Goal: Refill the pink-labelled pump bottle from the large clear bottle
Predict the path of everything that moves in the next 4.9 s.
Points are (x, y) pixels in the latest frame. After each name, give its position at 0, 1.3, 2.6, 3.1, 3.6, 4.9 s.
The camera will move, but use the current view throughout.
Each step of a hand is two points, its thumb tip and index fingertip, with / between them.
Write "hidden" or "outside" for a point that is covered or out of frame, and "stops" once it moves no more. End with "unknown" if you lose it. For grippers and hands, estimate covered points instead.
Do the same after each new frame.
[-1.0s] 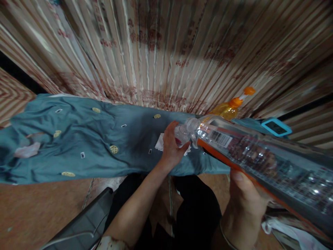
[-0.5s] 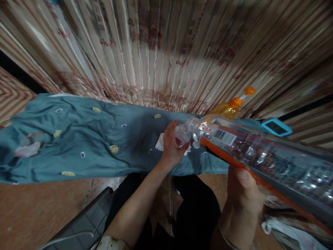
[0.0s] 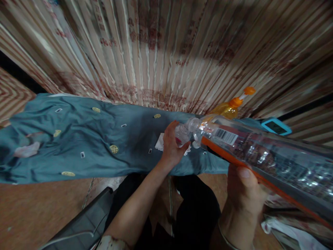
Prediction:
large clear bottle with orange label: (267, 161) (268, 162) (277, 169) (279, 174) hidden (276, 172)
right hand: (235, 161)/(258, 144) (230, 166)/(241, 158) (228, 164)/(241, 149) (229, 168)/(239, 155) unknown

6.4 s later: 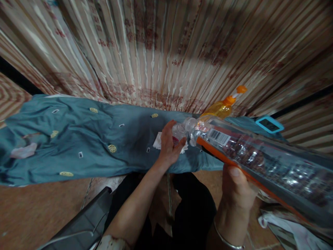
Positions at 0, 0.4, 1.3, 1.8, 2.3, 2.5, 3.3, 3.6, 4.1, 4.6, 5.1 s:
large clear bottle with orange label: (264, 165) (264, 165) (264, 165) (264, 164) (264, 164) (264, 164) (263, 164) (264, 164) (264, 163) (265, 161) (264, 157)
right hand: (224, 166)/(242, 153) (224, 166)/(239, 154) (225, 164)/(238, 153) (225, 164)/(239, 152) (224, 164)/(237, 153) (224, 164)/(239, 153) (225, 164)/(238, 154) (224, 165)/(235, 156) (224, 164)/(241, 152) stops

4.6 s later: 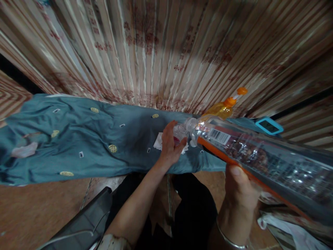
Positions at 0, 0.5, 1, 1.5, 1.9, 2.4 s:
large clear bottle with orange label: (265, 162) (264, 158) (265, 153) (265, 150) (265, 148) (264, 146)
right hand: (226, 164)/(242, 155) (227, 161)/(243, 153) (227, 158)/(245, 148) (229, 155)/(244, 142) (229, 154)/(242, 144) (230, 153)/(246, 140)

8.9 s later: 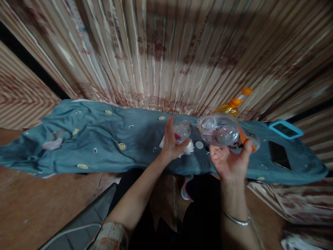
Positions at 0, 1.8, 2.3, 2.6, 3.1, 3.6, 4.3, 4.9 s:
large clear bottle with orange label: (227, 133) hidden (137, 118) (136, 118) (137, 116) (135, 117) stops
black bottle cap: (209, 147) (209, 147) (209, 147) (209, 147) (208, 148) (208, 148) (211, 146) (190, 121)
right hand: (251, 138)/(226, 130) (181, 151)/(174, 150) (206, 142)/(210, 138) (204, 146)/(212, 138) (204, 148)/(209, 141) (205, 150)/(209, 142) (209, 145)/(212, 142) (192, 127)/(186, 119)

